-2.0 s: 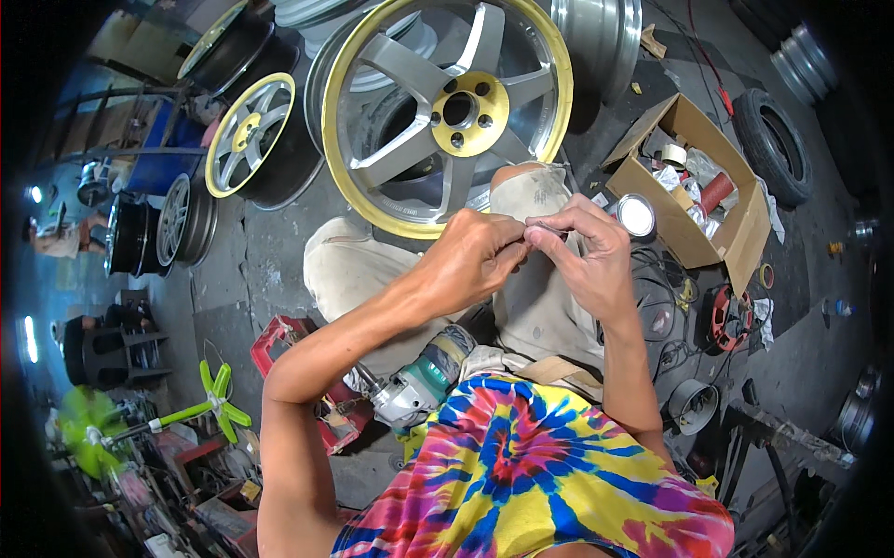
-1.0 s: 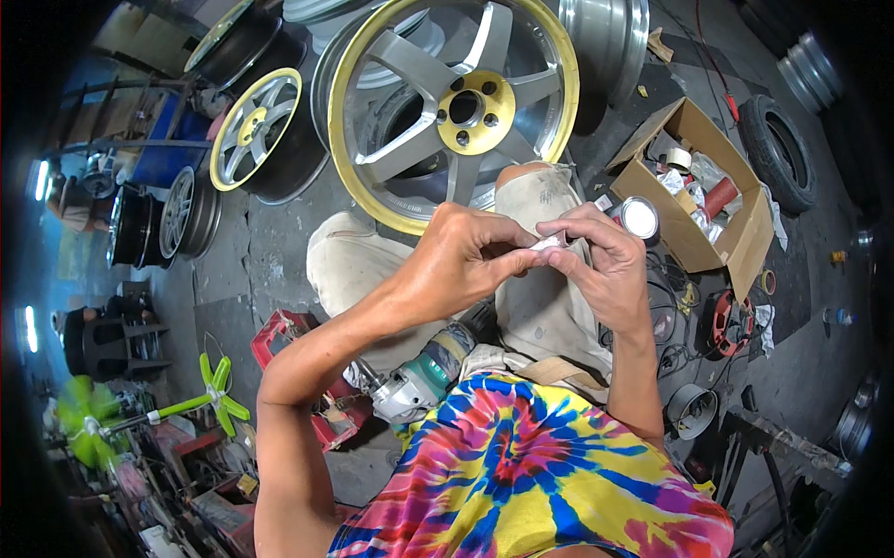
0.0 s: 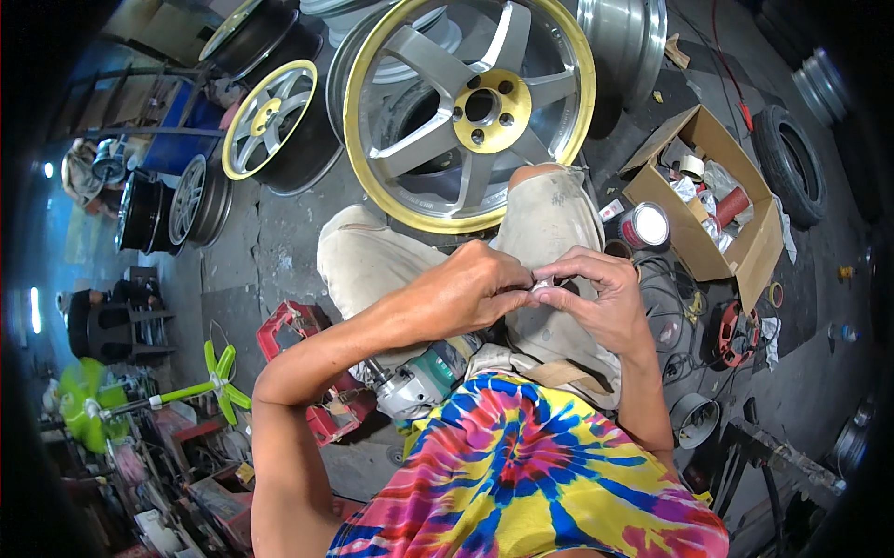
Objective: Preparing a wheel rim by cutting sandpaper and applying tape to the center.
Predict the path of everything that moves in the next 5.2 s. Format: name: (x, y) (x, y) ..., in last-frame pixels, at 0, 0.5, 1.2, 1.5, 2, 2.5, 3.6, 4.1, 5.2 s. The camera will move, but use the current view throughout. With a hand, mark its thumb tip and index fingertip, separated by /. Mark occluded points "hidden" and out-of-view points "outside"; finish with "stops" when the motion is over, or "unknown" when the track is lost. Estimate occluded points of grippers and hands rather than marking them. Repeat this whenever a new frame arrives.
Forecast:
small folded sandpaper piece: (542, 285) (525, 291) (527, 270) (531, 262) (526, 246) (530, 248) (534, 253) (521, 228) (504, 253)
left hand: (530, 301)/(528, 291) (528, 310)/(517, 309) (520, 271)/(524, 267) (517, 260)/(513, 259) (518, 266)/(513, 249) (520, 263)/(516, 254) (518, 264)/(511, 256) (498, 233)/(494, 224) (481, 253)/(486, 256)
right hand: (540, 297)/(541, 275) (528, 296)/(531, 285) (540, 263)/(528, 242) (550, 264)/(537, 250) (533, 250)/(531, 240) (524, 257)/(524, 238) (518, 254)/(522, 244) (522, 250)/(535, 218) (509, 275)/(513, 263)

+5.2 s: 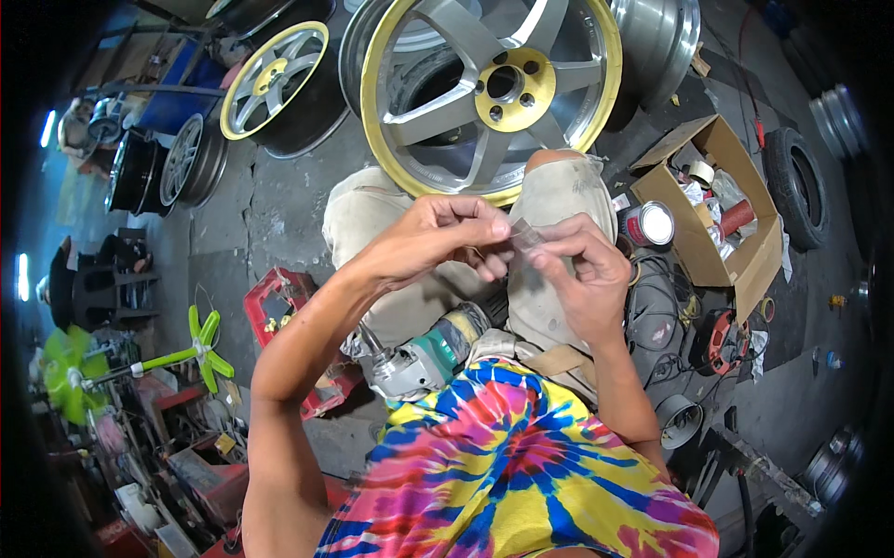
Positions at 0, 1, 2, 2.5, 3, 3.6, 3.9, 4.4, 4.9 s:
small folded sandpaper piece: (525, 237) (512, 263) (511, 271) (501, 260) (501, 254) (477, 287) (462, 290) (432, 295) (397, 301)
green and silver angle grinder: (430, 354) (430, 354) (430, 354) (430, 354) (430, 355) (429, 355) (431, 357) (412, 364) (411, 373)
left hand: (503, 235)/(507, 238) (497, 273)/(498, 247) (488, 275)/(487, 244) (479, 266)/(474, 258) (483, 278)/(485, 263) (372, 318)/(354, 334) (374, 327)/(375, 326) (356, 327)/(361, 326) (380, 351)/(396, 347)
right hand: (527, 260)/(534, 248) (495, 289)/(496, 264) (519, 273)/(510, 250) (509, 276)/(507, 244) (506, 253)/(512, 252) (478, 291)/(486, 282) (463, 303)/(474, 297) (464, 332)/(479, 313) (400, 301)/(404, 288)

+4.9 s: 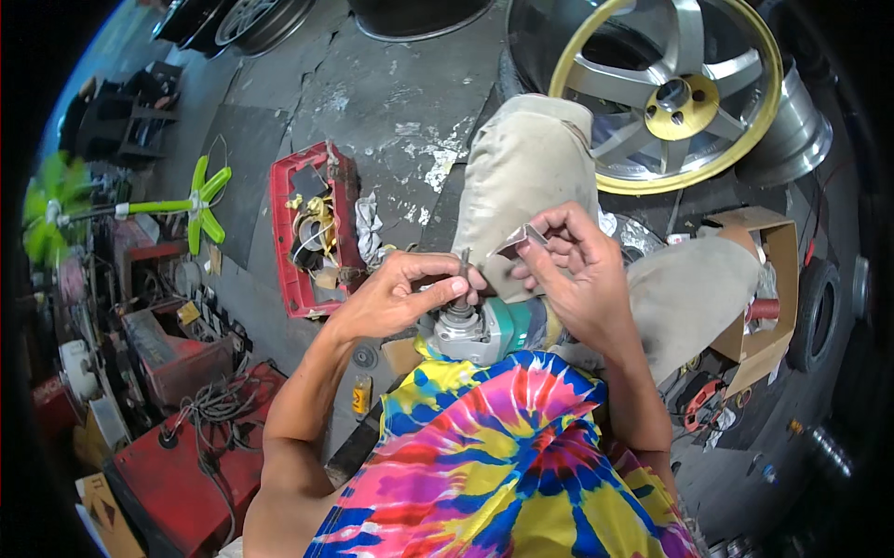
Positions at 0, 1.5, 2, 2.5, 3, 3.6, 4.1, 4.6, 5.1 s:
small folded sandpaper piece: (517, 243) (518, 254) (516, 261) (514, 259) (522, 261) (516, 264) (521, 253) stops
left hand: (466, 288)/(478, 288) (482, 270)/(493, 276) (493, 287)/(491, 287) (495, 280)/(500, 287) (496, 279)/(490, 278) (490, 279)/(488, 280) (509, 265)/(508, 263) (505, 264)/(497, 272) (496, 264)/(489, 272)
right hand: (522, 244)/(530, 232) (513, 258)/(507, 249) (512, 258)/(505, 256) (513, 262)/(507, 255) (489, 265)/(503, 246) (528, 259)/(519, 247) (529, 248)/(524, 232) (505, 244)/(508, 238) (496, 239)/(512, 247)

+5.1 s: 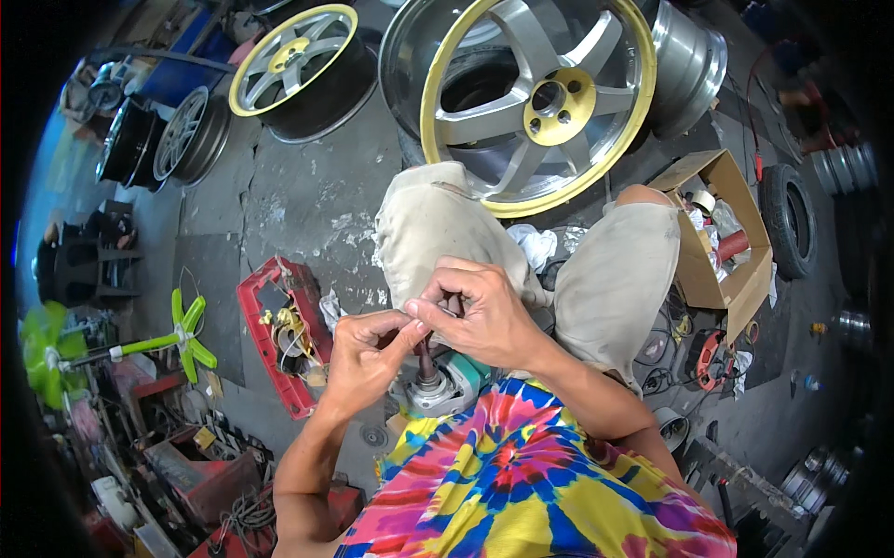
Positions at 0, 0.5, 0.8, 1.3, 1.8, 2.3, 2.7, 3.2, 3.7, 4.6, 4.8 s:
small folded sandpaper piece: (441, 306) (432, 305) (424, 309) (398, 312) (443, 282) (433, 285) stops
green and silver angle grinder: (455, 381) (453, 373) (453, 373) (474, 380) (487, 374) (480, 370) stops
left hand: (424, 328)/(423, 336) (418, 329)/(425, 317) (412, 329)/(419, 328) (388, 329)/(403, 324) (427, 295)/(441, 296) (416, 299)/(432, 294) (413, 300)/(428, 298) (419, 297)/(426, 304) (419, 297)/(418, 301) (416, 291)/(423, 293) (417, 284)/(424, 290)
right hand: (412, 309)/(430, 310) (444, 314)/(449, 314) (499, 330)/(489, 308) (552, 380)/(538, 335) (544, 395)/(554, 339) (446, 304)/(463, 297) (441, 291)/(454, 295) (443, 303)/(453, 307) (439, 305)/(450, 307) (444, 304)/(454, 303) (445, 304)/(455, 301)

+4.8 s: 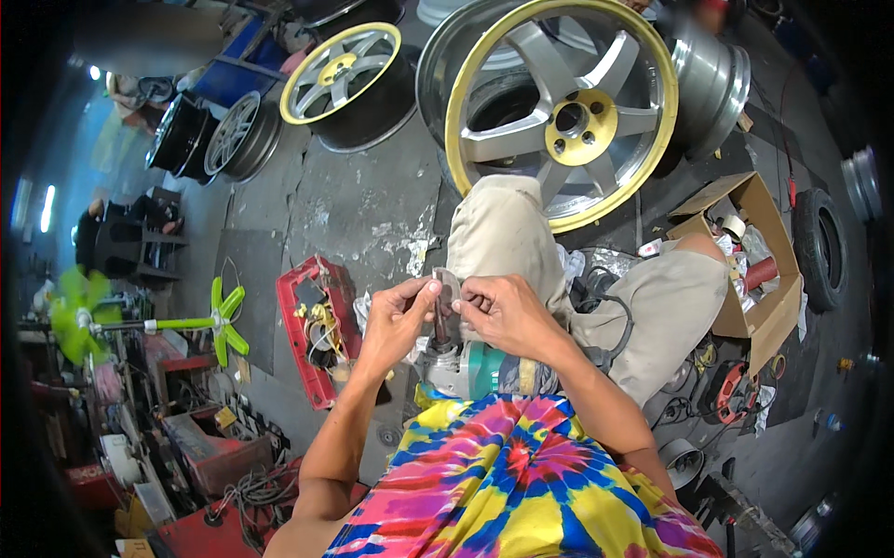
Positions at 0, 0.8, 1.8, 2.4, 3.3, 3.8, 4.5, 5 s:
small folded sandpaper piece: (447, 285) (449, 281) (441, 287) (443, 284) (465, 231) (481, 247) (451, 263) (459, 266)
left hand: (437, 286)/(444, 293) (442, 294)/(446, 295) (431, 293)/(436, 289) (435, 283)/(438, 285) (452, 230)/(450, 218) (462, 271)/(466, 246) (430, 293)/(443, 293) (455, 318)/(452, 328)
right hand: (460, 307)/(470, 305) (461, 302)/(474, 307) (456, 306)/(464, 309) (455, 304)/(463, 306) (471, 257)/(474, 238) (486, 247)/(498, 245) (456, 271)/(450, 245) (457, 278)/(454, 251)

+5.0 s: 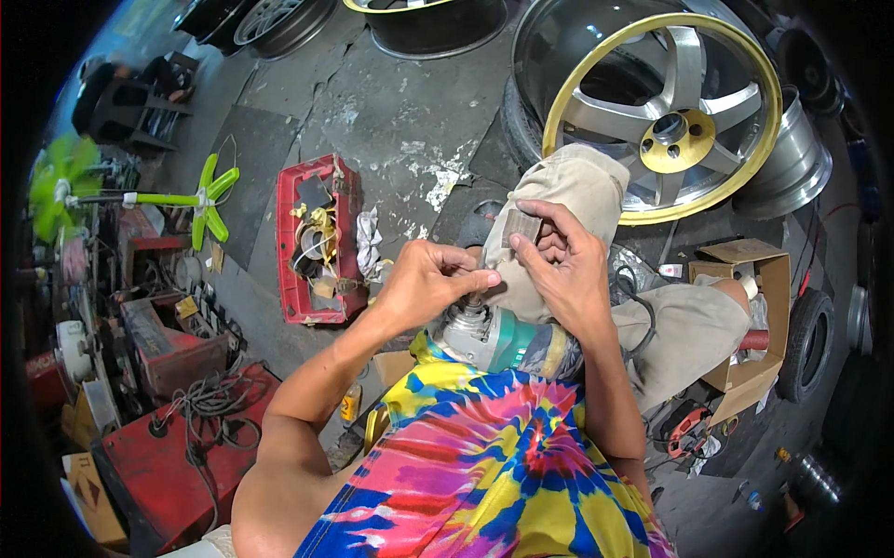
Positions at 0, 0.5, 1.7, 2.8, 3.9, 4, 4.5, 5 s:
small folded sandpaper piece: (521, 227) (503, 231) (500, 249) stops
left hand: (497, 281)/(486, 288) (494, 280)/(471, 290) (484, 270)/(484, 272) (489, 268)/(482, 276) (489, 270)/(488, 274) stops
right hand: (515, 240)/(520, 208) (500, 241)/(502, 209) (505, 267)/(501, 233) (496, 257)/(493, 235) (511, 276)/(523, 279) stops

